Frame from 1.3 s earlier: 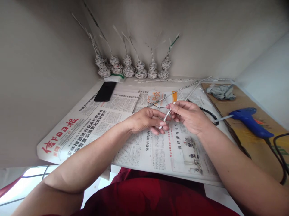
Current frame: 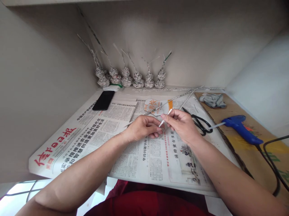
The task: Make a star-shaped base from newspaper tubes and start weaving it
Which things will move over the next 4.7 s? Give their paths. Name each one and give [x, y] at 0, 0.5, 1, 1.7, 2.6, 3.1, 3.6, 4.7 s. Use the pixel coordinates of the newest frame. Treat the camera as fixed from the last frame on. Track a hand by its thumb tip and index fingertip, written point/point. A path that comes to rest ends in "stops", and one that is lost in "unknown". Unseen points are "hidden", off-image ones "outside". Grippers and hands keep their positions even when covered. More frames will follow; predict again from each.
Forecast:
short white paper tube: [166, 118] [166, 119] [165, 117] [165, 117] [161, 110] [151, 103] [146, 104] [148, 105]
short newspaper tube with flattened end: hidden hidden hidden hidden [182, 113] [162, 115] [155, 116] [155, 120]
left hand: [163, 130]/[163, 128] [163, 131]/[165, 130] [164, 131]/[165, 129] [164, 132]/[166, 132] [160, 123]/[158, 122] [154, 113]/[152, 113] [157, 118]/[157, 112] [159, 117]/[157, 116]
right hand: [162, 115]/[168, 121] [161, 115]/[167, 122] [160, 118]/[165, 123] [160, 120]/[164, 124] [182, 120]/[182, 121] [169, 119]/[169, 119] [161, 120]/[162, 121] [155, 124]/[155, 129]

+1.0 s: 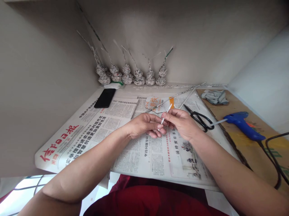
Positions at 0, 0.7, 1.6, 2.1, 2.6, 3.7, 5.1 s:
short white paper tube: [167, 114] [167, 114] [162, 107] [152, 99] [147, 100] [149, 102] [151, 110]
short newspaper tube with flattened end: hidden hidden [183, 110] [164, 111] [157, 113] [157, 116] [157, 116]
left hand: [165, 127]/[166, 126] [165, 128]/[167, 128] [162, 120]/[159, 119] [156, 110]/[153, 110] [158, 114]/[158, 109] [160, 114]/[159, 113] [163, 118]/[161, 116]
right hand: [161, 114]/[166, 120] [161, 116]/[165, 120] [184, 117]/[184, 118] [171, 116]/[170, 116] [163, 117]/[164, 117] [157, 121]/[157, 126] [161, 120]/[158, 122]

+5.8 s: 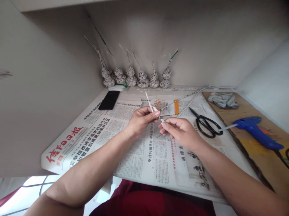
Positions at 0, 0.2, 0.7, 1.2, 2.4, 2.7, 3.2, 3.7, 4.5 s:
short white paper tube: [149, 103] [149, 104] [150, 107] [153, 108] [151, 103] [151, 104] [151, 103] [159, 110] [185, 114]
short newspaper tube with flattened end: [159, 116] [159, 118] [160, 119] [161, 119] [161, 119] [160, 117] [161, 116] [164, 118] [168, 122]
left hand: [161, 113]/[158, 114] [160, 112]/[157, 114] [160, 112]/[157, 114] [159, 112]/[158, 115] [161, 113]/[158, 113] [162, 113]/[159, 114] [163, 115]/[161, 114] [168, 122]/[165, 120] [167, 125]/[168, 122]
right hand: [161, 123]/[159, 129] [164, 119]/[158, 127] [163, 120]/[159, 132] [165, 121]/[161, 133] [167, 117]/[160, 133] [164, 122]/[162, 133] [163, 124]/[163, 129] [171, 121]/[166, 111] [176, 116]/[177, 117]

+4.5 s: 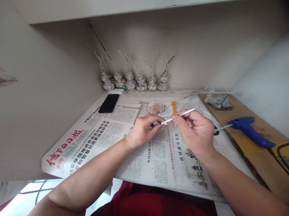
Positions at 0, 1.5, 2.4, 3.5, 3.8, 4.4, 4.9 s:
short white paper tube: [182, 115] [179, 111] [184, 110] [189, 110] [187, 111] stops
short newspaper tube with flattened end: [165, 122] hidden [152, 114] [166, 124] stops
left hand: [164, 126]/[165, 123] [168, 128]/[167, 125] [148, 108]/[150, 104] [168, 127]/[165, 124] [168, 128]/[165, 124] [169, 131]/[167, 128] [168, 130]/[167, 127]
right hand: [173, 117]/[174, 118] [167, 119]/[168, 121] [169, 119]/[170, 120] [171, 120]/[171, 121] [170, 121]/[170, 121] [171, 120]/[171, 122] [172, 119]/[172, 121]

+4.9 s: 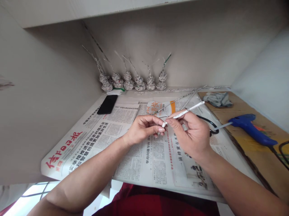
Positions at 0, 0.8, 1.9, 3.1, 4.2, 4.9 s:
short white paper tube: [186, 112] [181, 112] [175, 113] [178, 111] [161, 120] [160, 121]
left hand: [165, 130]/[164, 127] [166, 130]/[164, 127] [165, 128]/[164, 125] [163, 124]/[162, 117] [158, 117]/[157, 115] [159, 118]/[157, 117]
right hand: [169, 119]/[169, 121] [166, 120]/[169, 123] [165, 118]/[168, 121] [166, 115]/[168, 119] [162, 120]/[163, 126] [161, 123]/[161, 126]

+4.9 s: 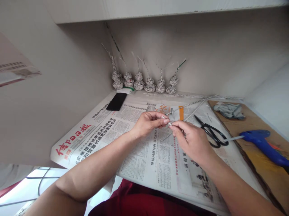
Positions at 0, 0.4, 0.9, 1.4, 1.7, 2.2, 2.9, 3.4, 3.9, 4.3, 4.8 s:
short white paper tube: [170, 124] [170, 125] [171, 126] [174, 133] [175, 133] [174, 135] [173, 135] [171, 134] [163, 136] [159, 135] [159, 136]
left hand: [170, 121]/[167, 120] [170, 121]/[167, 120] [170, 121]/[167, 120] [171, 122]/[167, 121] [171, 122]/[168, 121] [171, 122]/[167, 122] [170, 122]/[167, 121] [169, 120]/[165, 121] [165, 126]/[160, 125] [163, 128]/[160, 128] [164, 129]/[161, 129]
right hand: [171, 127]/[170, 130] [169, 127]/[170, 132] [171, 125]/[169, 134] [170, 126]/[168, 136] [171, 125]/[169, 135] [170, 126]/[167, 136] [169, 126]/[168, 137] [169, 126]/[166, 138] [226, 126]/[225, 127] [218, 136]/[218, 136] [168, 131]/[168, 132]

